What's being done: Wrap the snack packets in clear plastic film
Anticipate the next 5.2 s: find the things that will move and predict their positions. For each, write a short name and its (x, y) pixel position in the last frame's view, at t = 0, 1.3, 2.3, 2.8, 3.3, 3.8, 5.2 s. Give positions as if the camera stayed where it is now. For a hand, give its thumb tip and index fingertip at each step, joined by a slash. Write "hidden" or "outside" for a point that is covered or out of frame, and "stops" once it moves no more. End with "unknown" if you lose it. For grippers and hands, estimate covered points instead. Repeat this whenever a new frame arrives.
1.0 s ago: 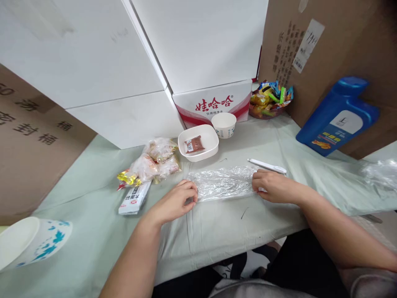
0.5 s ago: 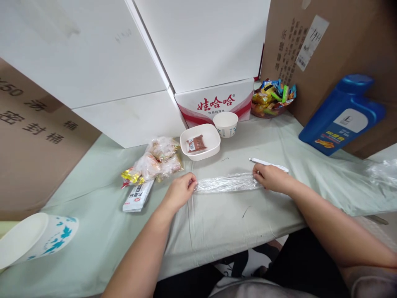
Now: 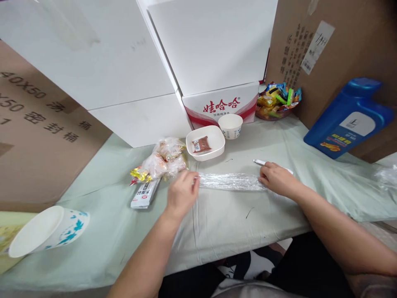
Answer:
clear plastic film sheet: (230, 181) (232, 190) (215, 202) (224, 195) (220, 194) (221, 123) hidden
clear plastic film sheet: (170, 148) (170, 148) (170, 148) (170, 148) (170, 148) (170, 148) (213, 175)
yellow snack packet: (170, 149) (170, 149) (170, 149) (170, 149) (170, 149) (170, 149) (213, 177)
left hand: (197, 179)/(199, 176) (232, 224)/(242, 211) (222, 187)/(217, 184) (219, 192)/(228, 187) (219, 185)/(216, 184) (211, 179)/(212, 179) (197, 177)/(199, 168)
right hand: (261, 177)/(263, 179) (241, 224)/(227, 199) (228, 221)/(213, 216) (230, 187)/(232, 187) (228, 188)/(228, 187) (229, 124)/(222, 122) (220, 177)/(212, 175)

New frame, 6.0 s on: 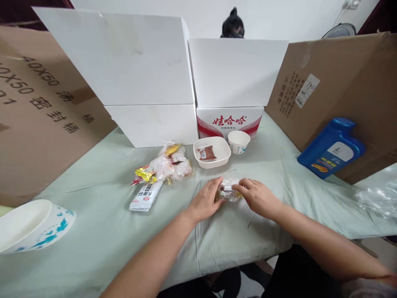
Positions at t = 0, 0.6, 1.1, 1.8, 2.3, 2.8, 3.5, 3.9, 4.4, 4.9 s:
clear plastic film sheet: (229, 190) (227, 189) (238, 188) (222, 181) (225, 207) (229, 209) (241, 207) (238, 205) (238, 197) (236, 202)
yellow snack packet: (228, 192) (228, 190) (233, 192) (226, 193) (233, 226) (242, 230) (242, 139) (218, 146) stops
left hand: (223, 199)/(226, 180) (203, 190)/(205, 181) (222, 198)/(229, 195) (216, 190)/(223, 188) (217, 195)/(218, 190) (216, 205)/(218, 177) (217, 205)/(219, 186) (222, 245)/(217, 229) (212, 223)/(213, 225) (213, 203)/(215, 193)
right hand: (247, 192)/(234, 188) (238, 194)/(235, 179) (244, 168)/(243, 169) (230, 198)/(229, 189) (236, 230)/(231, 214) (257, 243)/(237, 219) (238, 137)/(239, 138) (237, 188)/(233, 188) (272, 232)/(271, 234) (264, 199)/(265, 195)

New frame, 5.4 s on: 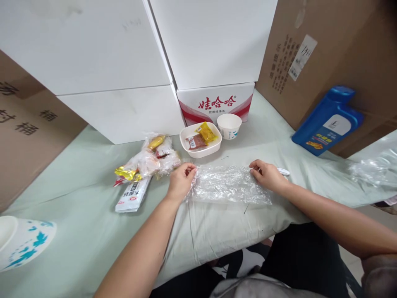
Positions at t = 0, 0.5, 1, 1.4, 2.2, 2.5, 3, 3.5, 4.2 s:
clear plastic film sheet: (228, 184) (226, 183) (228, 181) (234, 182) (223, 177) (229, 177) (226, 177) (224, 176) (229, 176)
left hand: (196, 169)/(195, 169) (200, 175)/(195, 162) (202, 177)/(205, 176) (216, 204)/(220, 193) (178, 184)/(184, 188) (201, 197)/(208, 194) (201, 179)/(201, 178) (195, 170)/(188, 168) (195, 189)/(200, 192)
right hand: (253, 170)/(250, 168) (251, 169)/(248, 168) (250, 170)/(247, 169) (259, 157)/(256, 154) (248, 213)/(239, 184) stops

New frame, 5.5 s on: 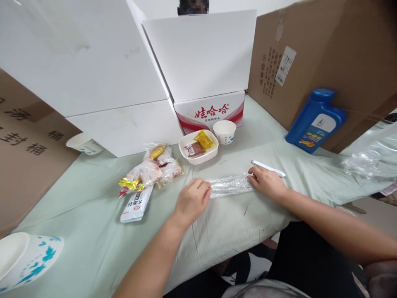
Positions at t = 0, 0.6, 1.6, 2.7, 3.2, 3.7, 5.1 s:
clear plastic film sheet: (230, 185) (236, 195) (217, 185) (211, 183) (214, 189) (214, 188) (220, 183)
left hand: (207, 188)/(209, 187) (214, 198)/(222, 190) (224, 215)/(231, 199) (204, 181)/(204, 190) (202, 183)/(204, 178) (205, 176)/(206, 177) (213, 186)/(214, 181)
right hand: (250, 175)/(249, 174) (259, 192)/(263, 193) (214, 167)/(210, 167) (218, 198)/(211, 195) (219, 208)/(213, 201) (219, 209)/(218, 206) (220, 176)/(217, 172)

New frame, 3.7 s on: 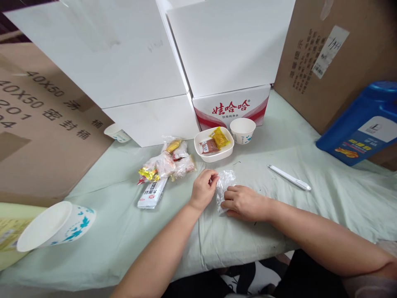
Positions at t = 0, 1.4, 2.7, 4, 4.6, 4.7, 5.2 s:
clear plastic film sheet: (164, 164) (164, 164) (163, 164) (233, 185) (234, 184) (232, 187) (237, 178)
orange snack packet: (165, 165) (165, 165) (163, 165) (233, 186) (234, 186) (232, 189) (241, 182)
white pen-shaped cutter: (290, 177) (290, 177) hidden (255, 174) (283, 185) stops
left hand: (216, 176)/(217, 177) (223, 187)/(225, 182) (221, 194)/(223, 181) (220, 193)/(228, 177) (230, 198)/(229, 182) (234, 205)/(231, 181) (213, 180)/(213, 181)
right hand: (227, 212)/(227, 209) (233, 178)/(230, 173) (171, 176)/(153, 149) (261, 176)/(253, 171) (253, 184)/(242, 165) (243, 193)/(234, 172) (260, 170)/(260, 172)

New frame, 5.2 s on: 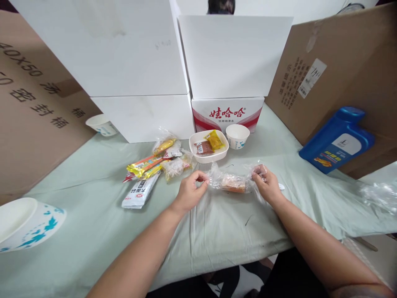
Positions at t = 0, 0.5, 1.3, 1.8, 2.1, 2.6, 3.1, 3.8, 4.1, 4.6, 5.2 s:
clear plastic film sheet: (231, 180) (226, 182) (228, 189) (231, 195) (230, 214) (235, 206) (233, 205) (237, 219) (236, 219) (234, 214) (237, 204)
orange snack packet: (234, 184) (230, 185) (223, 196) (225, 196) (224, 199) (229, 157) (212, 152) stops
left hand: (207, 180)/(207, 181) (213, 190)/(219, 180) (213, 187)/(213, 185) (213, 189)/(220, 183) (212, 193)/(215, 187) (211, 222)/(214, 187) (218, 214)/(212, 199) (202, 246)/(212, 226) (197, 250)/(208, 233) (199, 239)/(213, 219) (214, 199)/(207, 204)
right hand: (252, 173)/(252, 175) (241, 185)/(238, 182) (242, 183)/(237, 183) (243, 245)/(234, 233) (230, 210)/(227, 194) (233, 164)/(231, 152) (228, 178)/(223, 176) (267, 258)/(255, 246) (277, 208)/(270, 218) (270, 206)/(266, 205) (268, 197)/(266, 199)

